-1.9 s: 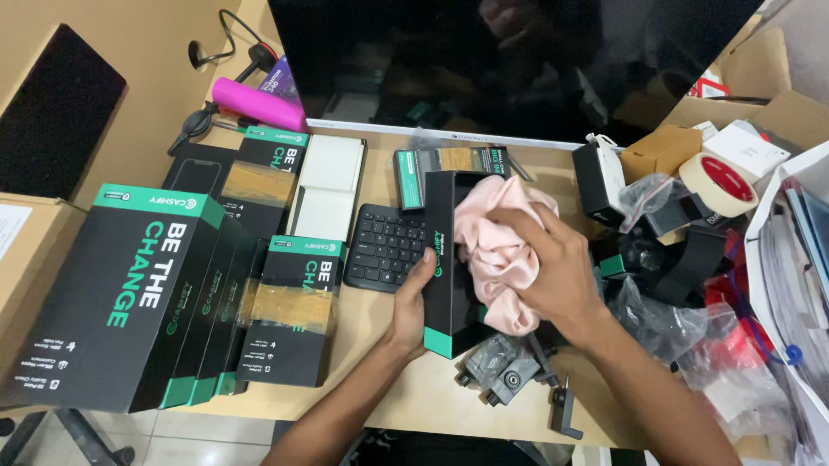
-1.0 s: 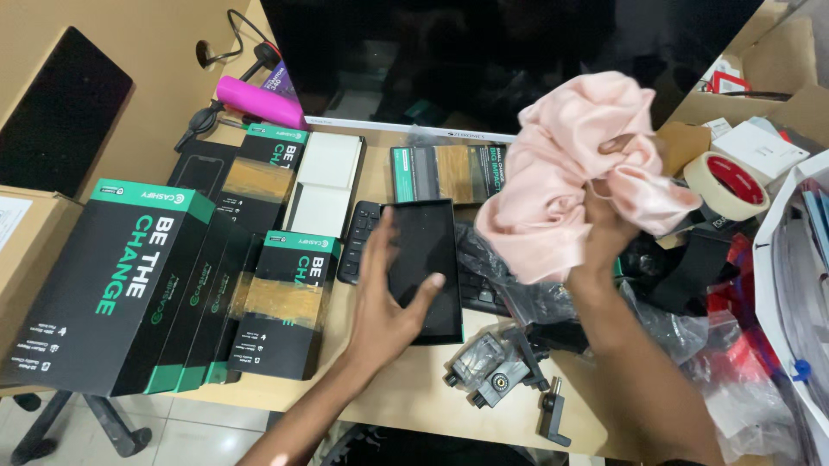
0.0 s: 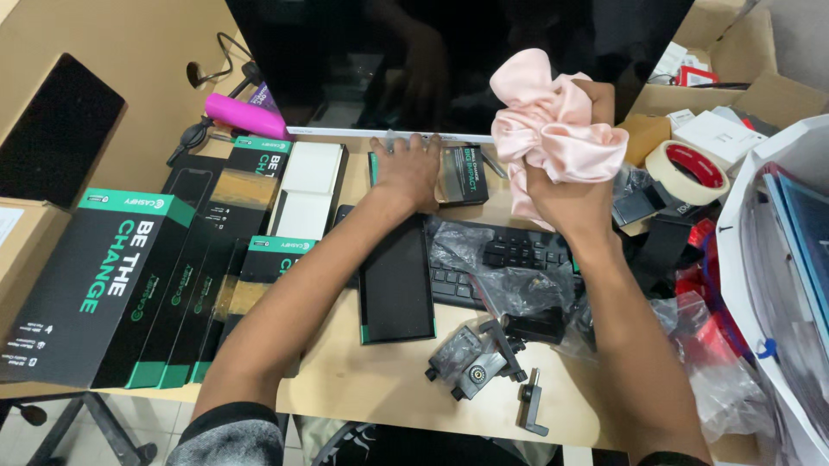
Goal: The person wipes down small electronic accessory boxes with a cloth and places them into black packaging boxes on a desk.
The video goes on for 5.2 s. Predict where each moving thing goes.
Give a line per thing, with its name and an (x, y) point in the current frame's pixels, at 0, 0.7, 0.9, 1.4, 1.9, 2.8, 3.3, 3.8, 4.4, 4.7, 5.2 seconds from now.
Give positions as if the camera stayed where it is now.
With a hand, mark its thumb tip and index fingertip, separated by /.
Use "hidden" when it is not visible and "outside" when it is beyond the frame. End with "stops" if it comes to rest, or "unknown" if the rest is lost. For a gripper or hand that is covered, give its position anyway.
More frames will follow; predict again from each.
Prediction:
pink satin cloth: (554, 132) (585, 116) (499, 152) (451, 200) (508, 165) (382, 227) (435, 185) (426, 235) (444, 216) (442, 219) (448, 209)
black box base with brown tape: (438, 176) (442, 150) (425, 195) (402, 247) (414, 230) (420, 322) (415, 260) (361, 243) (377, 274) (386, 271) (384, 271)
left hand: (433, 212)/(433, 133) (435, 176)/(422, 124) (418, 210)/(456, 215) (394, 246)/(445, 248) (400, 235)/(403, 215) (398, 237)/(425, 226) (366, 225)/(402, 215) (345, 227)/(353, 201) (356, 248)/(338, 216) (366, 246)/(339, 214) (362, 239)/(338, 208)
right hand: (534, 157)/(542, 143) (553, 144)/(568, 128) (476, 191)/(479, 177) (440, 233)/(440, 167) (472, 219)/(477, 167) (371, 280)/(361, 211) (422, 235)/(421, 166) (439, 285)/(411, 224) (457, 201)/(442, 199) (451, 204)/(437, 202) (461, 190)/(443, 195)

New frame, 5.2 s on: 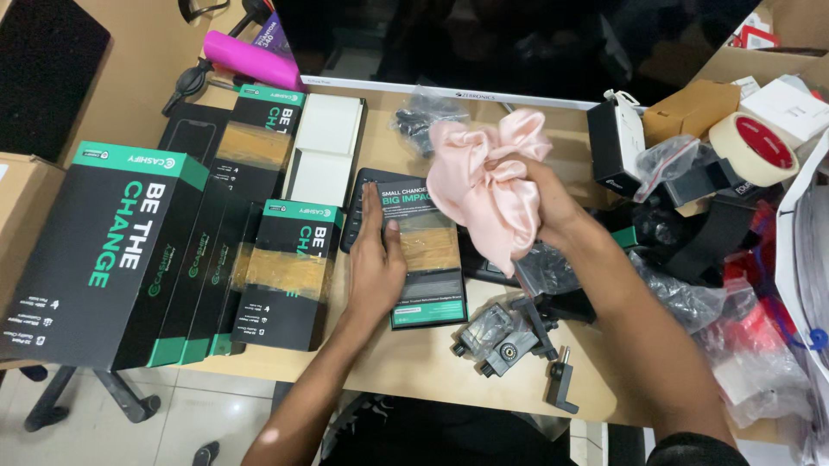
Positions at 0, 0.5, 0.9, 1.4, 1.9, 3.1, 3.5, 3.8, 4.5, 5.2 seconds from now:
pink satin cloth: (487, 185) (556, 136) (561, 138) (560, 136) (525, 153) (394, 186) (456, 147) (463, 150) (467, 159) (467, 157)
black and green box lid: hidden hidden hidden hidden (397, 253) (288, 270) (270, 272) (278, 270) stops
slim black accessory box with phone outline: (192, 133) (192, 133) (192, 133) (192, 133) (192, 133) (192, 133) (192, 133) (192, 133) (175, 156) (157, 83)
left hand: (395, 215)/(368, 179) (465, 261)/(421, 176) (463, 260)/(418, 183) (474, 265)/(420, 196) (400, 278)/(394, 199) (313, 334)/(321, 267) (313, 306)/(293, 256) (276, 225)/(264, 168) (188, 153)/(192, 120) (153, 78)/(166, 42)
right hand: (504, 166)/(482, 170) (593, 125)/(564, 98) (597, 120)/(567, 86) (582, 129)/(565, 121) (548, 148)/(531, 141) (400, 190)/(398, 172) (452, 158)/(443, 138) (460, 158)/(459, 131) (469, 177)/(464, 153) (466, 178)/(459, 158)

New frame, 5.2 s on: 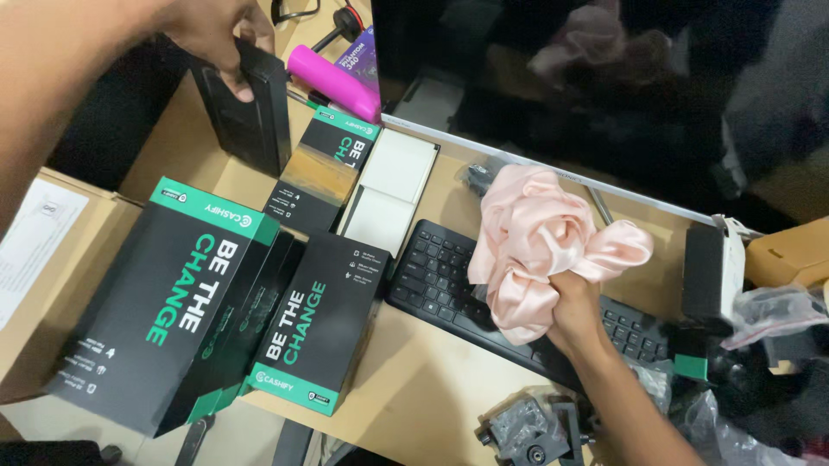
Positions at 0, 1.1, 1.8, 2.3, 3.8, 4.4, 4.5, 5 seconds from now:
pink satin cloth: (544, 246) (519, 369) (483, 426) (478, 368) (503, 389) (480, 417) (487, 420) (491, 439)
slim black accessory box with phone outline: (246, 110) (487, 252) (530, 301) (536, 288) hidden (484, 284) (492, 285) (519, 297)
left hand: (243, 104)/(262, 67) (453, 359)/(476, 326) (434, 338)/(477, 310) (457, 345)/(504, 340) (453, 349)/(499, 349) (463, 355)/(499, 344) (464, 354)/(498, 340) (484, 366)/(503, 328)
right hand: (539, 269)/(534, 244) (510, 423)/(517, 366) (473, 435)/(452, 419) (462, 422)/(460, 348) (480, 387)/(485, 364) (471, 434)/(445, 432) (474, 440)/(454, 432) outside/(442, 453)

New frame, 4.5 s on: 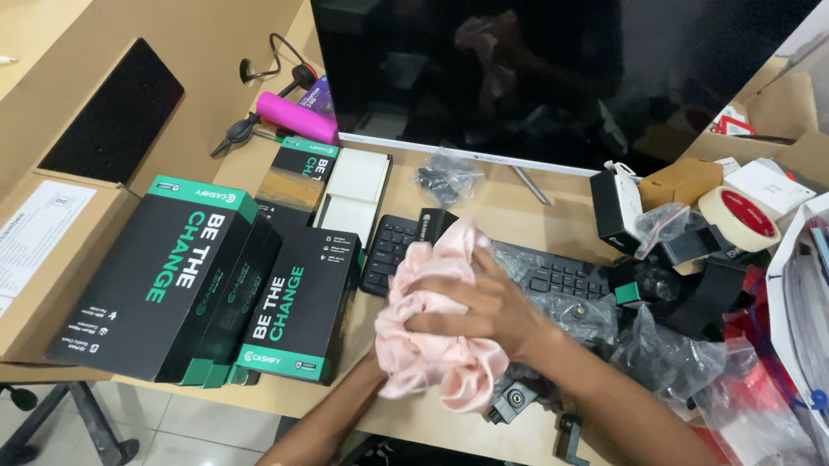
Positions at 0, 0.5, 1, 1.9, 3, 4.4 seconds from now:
pink satin cloth: (437, 317) (439, 325) (437, 293) (446, 288) (429, 328) (456, 275)
slim black accessory box with phone outline: (434, 229) (457, 231) (419, 232) (428, 371) (418, 241) (424, 345)
left hand: (423, 296)/(454, 285) (439, 298)/(455, 273) (426, 299)/(443, 282) (422, 303)/(458, 308) (426, 301)/(447, 279) (400, 290)/(443, 283)
right hand: (431, 340)/(410, 328) (443, 386)/(399, 340) (429, 346)/(403, 288) (442, 334)/(421, 274) (436, 342)/(414, 328) (449, 283)/(450, 243)

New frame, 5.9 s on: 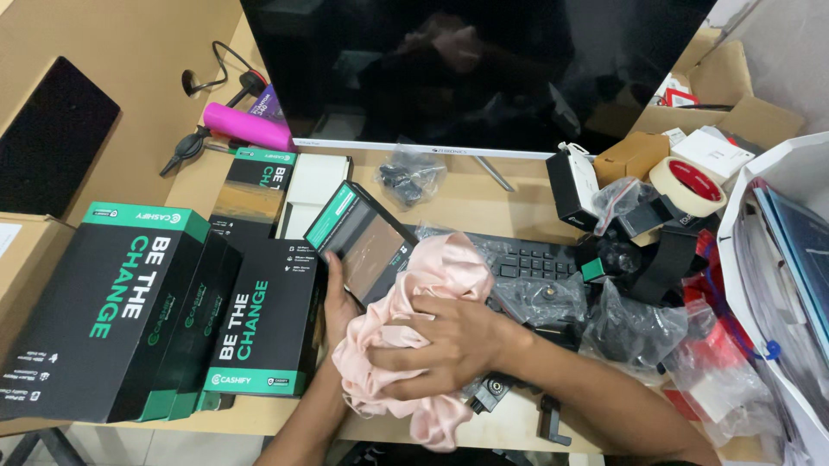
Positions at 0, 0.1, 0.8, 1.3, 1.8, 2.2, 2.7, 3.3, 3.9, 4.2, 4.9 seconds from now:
pink satin cloth: (414, 337) (423, 324) (453, 266) (460, 243) (459, 234) (447, 283) (536, 192) (541, 191) (536, 192) (534, 190) (524, 189)
slim black accessory box with phone outline: (365, 246) (369, 246) (411, 347) (406, 323) (406, 305) (349, 273) (424, 281) (419, 287) stops
black and green Cashify box with brown tape: (253, 198) (253, 198) (253, 198) (253, 198) (253, 198) (253, 198) (253, 198) (253, 198) (263, 187) (255, 189) (233, 139)
left hand: (328, 250)/(388, 241) (327, 250)/(382, 237) (391, 298)/(416, 267) (395, 314)/(432, 301) (374, 294)/(395, 268) (318, 264)/(328, 245) (415, 250)/(370, 224) (425, 219)/(403, 158) (293, 187)/(270, 173) (284, 197)/(244, 146) (199, 91)/(210, 125)
right hand: (407, 378)/(387, 380) (416, 351)/(407, 361) (430, 283)/(424, 271) (445, 263)/(442, 242) (445, 243)/(434, 236) (453, 264)/(443, 242) (546, 185)/(532, 162) (554, 175)/(540, 157) (548, 178)/(535, 154) (546, 177)/(533, 156) (537, 178)/(524, 155)

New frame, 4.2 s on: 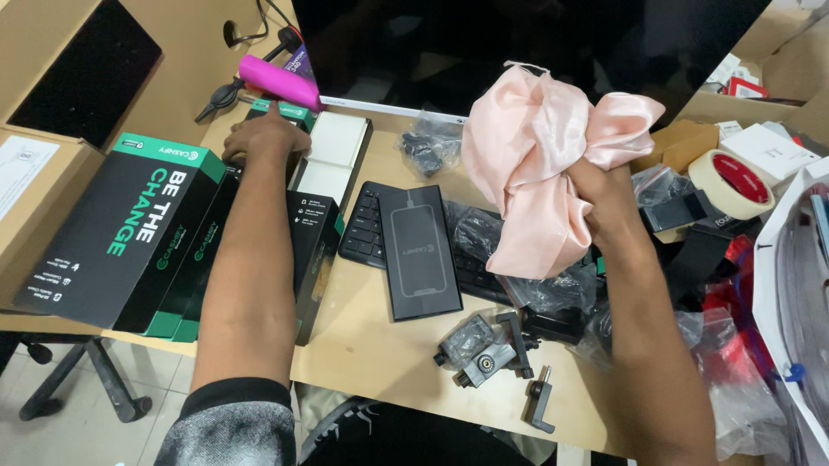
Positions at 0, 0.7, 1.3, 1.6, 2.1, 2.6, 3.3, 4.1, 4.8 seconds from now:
pink satin cloth: (547, 163) (537, 162) (496, 167) (414, 247) (401, 261) (506, 195) (448, 319) (366, 165) (378, 139)
black and green Cashify box with brown tape: (275, 142) (257, 90) (392, 188) (421, 162) (432, 170) (416, 290) (348, 232) (262, 86) (201, 134)
left hand: (301, 153)/(268, 99) (227, 37)/(237, 75) (359, 159)/(424, 176) (388, 200)/(430, 203) (418, 245)/(446, 239) (431, 265)/(443, 196) (347, 237)/(300, 141) (289, 49)/(234, 21) (232, 118)/(207, 70)
right hand: (560, 150)/(551, 128) (550, 151)/(542, 126) (515, 176)/(522, 141) (433, 280)/(418, 213) (405, 264)/(398, 240) (433, 229)/(435, 214) (375, 369)/(384, 357) (299, 153)/(328, 156) (322, 140)/(352, 125)

